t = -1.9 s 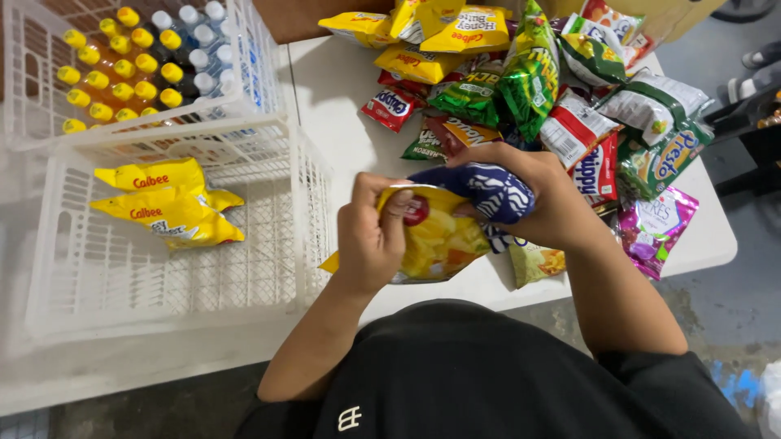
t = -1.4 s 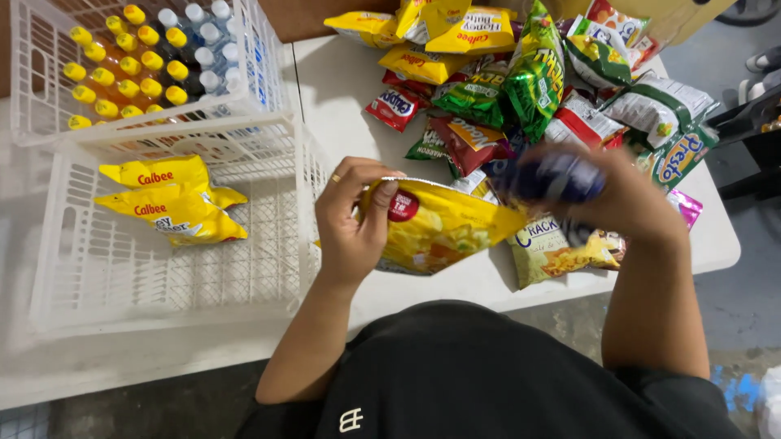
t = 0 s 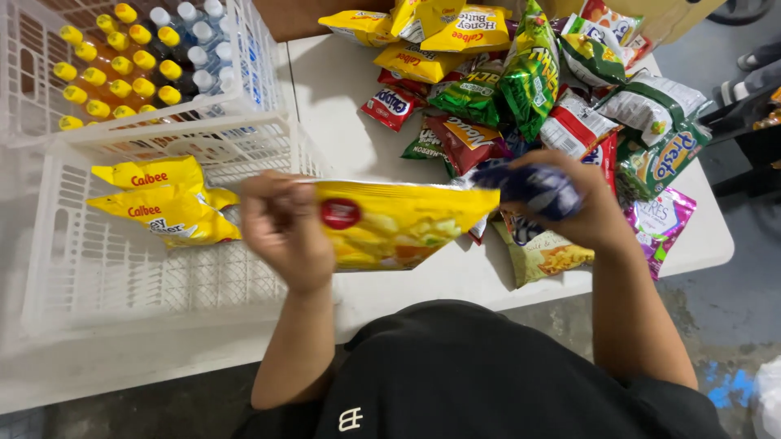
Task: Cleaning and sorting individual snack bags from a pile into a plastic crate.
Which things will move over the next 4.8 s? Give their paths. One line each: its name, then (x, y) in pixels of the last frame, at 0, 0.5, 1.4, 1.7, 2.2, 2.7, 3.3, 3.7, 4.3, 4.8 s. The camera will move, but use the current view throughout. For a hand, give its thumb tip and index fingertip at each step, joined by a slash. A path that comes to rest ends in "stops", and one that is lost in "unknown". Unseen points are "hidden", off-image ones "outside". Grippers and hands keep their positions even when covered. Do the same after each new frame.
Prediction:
yellow Calbee Honey Butter chip bag: (390, 224) (404, 216) (448, 163) (420, 195) (418, 190) (440, 214) (435, 234) (435, 232) (415, 232) (396, 221)
navy and white patterned cloth: (531, 191) (518, 173) (398, 198) (476, 131) (460, 148) (512, 105) (458, 158) (493, 118) (460, 187) (523, 185)
left hand: (308, 185)/(298, 190) (305, 185)/(297, 190) (403, 208)/(400, 190) (398, 209)/(395, 187) (404, 208)/(399, 186) (403, 251)/(410, 217) (438, 204)/(438, 200) (432, 191)/(433, 189) (413, 177)/(399, 195) (350, 169)/(340, 191)
right hand: (508, 208)/(515, 163) (477, 197)/(502, 143) (398, 243)/(394, 173) (445, 152)/(460, 110) (429, 175)/(452, 128) (487, 108)/(500, 99) (428, 174)/(438, 119) (480, 127)/(478, 93) (439, 214)/(434, 164) (504, 211)/(507, 161)

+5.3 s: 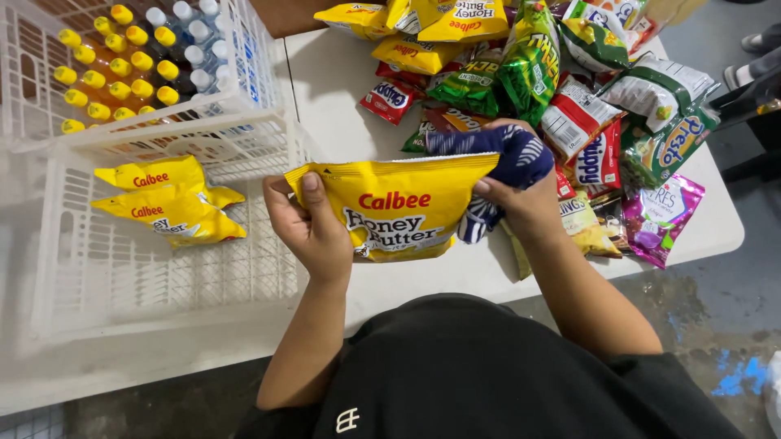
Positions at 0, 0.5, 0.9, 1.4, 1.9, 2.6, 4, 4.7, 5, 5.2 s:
yellow Calbee Honey Butter chip bag: (393, 210) (411, 143) (395, 180) (376, 181) (352, 174) (382, 161) (444, 226) (423, 161) (415, 171) (443, 131)
navy and white patterned cloth: (503, 159) (537, 136) (512, 123) (399, 223) (388, 209) (337, 227) (485, 151) (439, 147) (437, 135) (406, 164)
left hand: (303, 173)/(306, 193) (444, 209)/(359, 147) (387, 211)/(376, 165) (361, 222)/(377, 186) (326, 274)/(358, 242) (312, 288)/(363, 266) (430, 232)/(437, 191) (386, 159)/(404, 150) (380, 169)/(402, 162) (376, 173)/(401, 163)
right hand: (466, 193)/(484, 135) (478, 139)/(514, 111) (482, 151)/(509, 90) (408, 288)/(373, 228) (385, 290)/(357, 216) (340, 272)/(312, 236) (458, 185)/(457, 126) (415, 205)/(414, 131) (398, 190)/(412, 112) (383, 234)/(382, 153)

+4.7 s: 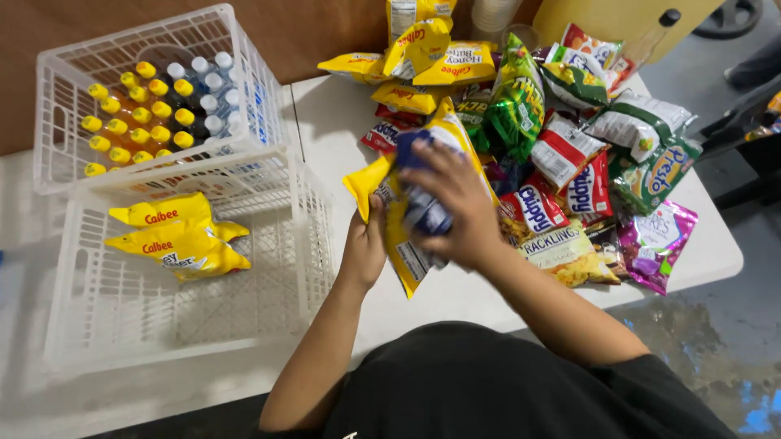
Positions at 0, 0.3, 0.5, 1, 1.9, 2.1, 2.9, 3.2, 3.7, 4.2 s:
yellow Calbee Honey Butter chip bag: (415, 195) (408, 205) (430, 168) (430, 205) (538, 226) (526, 213) (572, 226) (564, 243) (548, 227) (539, 183)
navy and white patterned cloth: (427, 183) (424, 172) (397, 200) (524, 139) (619, 118) (567, 170) (632, 189) (616, 216) (657, 127) (591, 156)
left hand: (380, 195)/(397, 186) (375, 204)/(396, 197) (371, 208)/(394, 199) (366, 222)/(352, 179) (529, 189)/(524, 189) (546, 181)/(544, 188) (544, 187)/(531, 194) (570, 256)/(545, 237) (528, 211)/(528, 217) (518, 190)/(530, 198)
right hand: (407, 237)/(404, 169) (391, 223)/(400, 153) (379, 265)/(375, 190) (503, 139)/(507, 132) (615, 147)/(603, 94) (571, 208)/(556, 129) (622, 209)/(611, 170) (629, 211)/(598, 195) (651, 159)/(643, 110) (574, 194)/(595, 138)

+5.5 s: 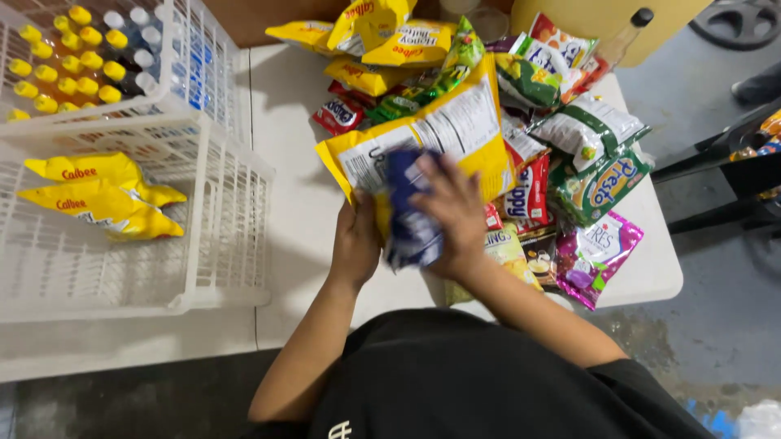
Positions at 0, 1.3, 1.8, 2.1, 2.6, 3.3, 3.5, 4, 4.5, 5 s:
yellow Calbee Honey Butter chip bag: (421, 146) (415, 184) (407, 192) (448, 190) (400, 185) (346, 168) (343, 199) (146, 192) (91, 216) (163, 251)
navy and white patterned cloth: (412, 205) (485, 169) (437, 165) (369, 200) (412, 182) (445, 246) (456, 260) (187, 306) (104, 285) (153, 292)
left hand: (359, 187)/(388, 180) (422, 227)/(374, 175) (426, 223)/(386, 182) (424, 230)/(390, 187) (422, 233)/(377, 179) (351, 207)/(285, 184) (335, 252)/(266, 211) (52, 299)/outside (14, 273)/(2, 245) (104, 267)/(92, 258)
right hand: (394, 230)/(412, 193) (439, 182)/(464, 164) (413, 193)/(424, 139) (367, 237)/(354, 175) (392, 211)/(409, 154) (429, 272)/(430, 232) (443, 225)/(426, 224) (129, 285)/(125, 250) (49, 278)/(75, 239) (112, 280)/(149, 263)

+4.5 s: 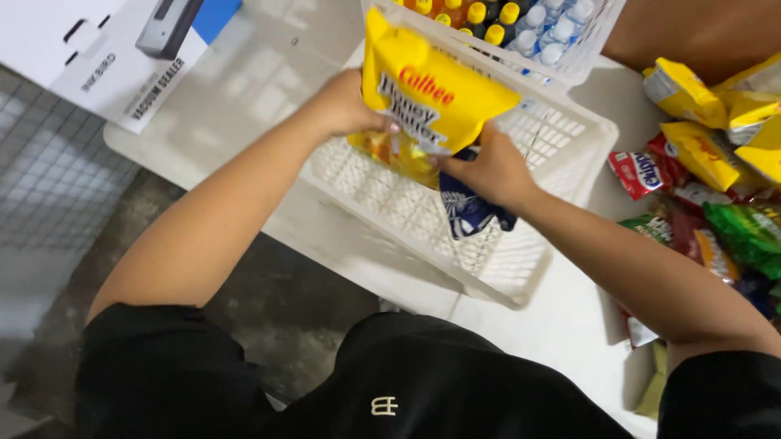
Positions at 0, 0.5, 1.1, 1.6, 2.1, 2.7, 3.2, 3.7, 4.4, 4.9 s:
yellow Calbee Honey Butter chip bag: (421, 104) (399, 158) (398, 177) (391, 164) (392, 163) (389, 129) (351, 123) stops
navy and white patterned cloth: (470, 201) (423, 205) (433, 215) (430, 210) (436, 211) (524, 178) (634, 270) (730, 151) outside (721, 310)
yellow Calbee Honey Butter chip bag: (754, 104) (754, 104) (754, 104) (754, 104) (754, 104) (754, 104) (754, 104) (746, 83) (740, 115) (634, 228)
left hand: (392, 136)/(390, 101) (375, 149)/(364, 132) (367, 150)/(356, 157) (371, 151)/(357, 144) (375, 139)/(365, 125) (415, 91)/(409, 39) (730, 115)/outside (718, 81)/(738, 66) outside/(779, 67) (653, 197)/(646, 154)
right hand: (439, 167)/(464, 139) (400, 174)/(425, 174) (402, 188)/(421, 180) (400, 184)/(423, 182) (409, 192)/(430, 187) (524, 173)/(522, 149) (641, 268)/(654, 252) (780, 114)/outside outside (743, 276)/outside

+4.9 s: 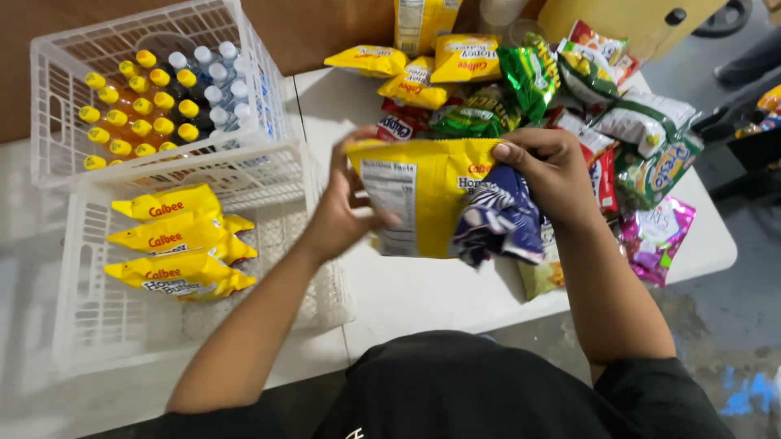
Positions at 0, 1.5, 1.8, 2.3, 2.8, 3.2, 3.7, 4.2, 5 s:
navy and white patterned cloth: (500, 219) (483, 326) (498, 307) (556, 224) (508, 208) (490, 216) (504, 190) (524, 188) (565, 177)
yellow Calbee Honey Butter chip bag: (427, 198) (443, 191) (441, 196) (433, 219) (450, 226) (461, 223) (466, 249) (467, 257) (478, 238)
left hand: (374, 190)/(347, 165) (418, 218)/(414, 185) (435, 226)/(433, 206) (408, 239)/(419, 234) (471, 268)/(443, 206) (472, 271)/(452, 199) (469, 285)/(439, 207) (462, 298)/(434, 215) (445, 230)/(461, 208)
right hand: (488, 189)/(497, 148) (473, 290)/(467, 235) (507, 304)/(480, 248) (559, 230)/(564, 227) (502, 242)/(514, 193) (466, 256)/(461, 220) (493, 209)/(493, 174) (517, 207)/(515, 174) (541, 185)/(554, 146)

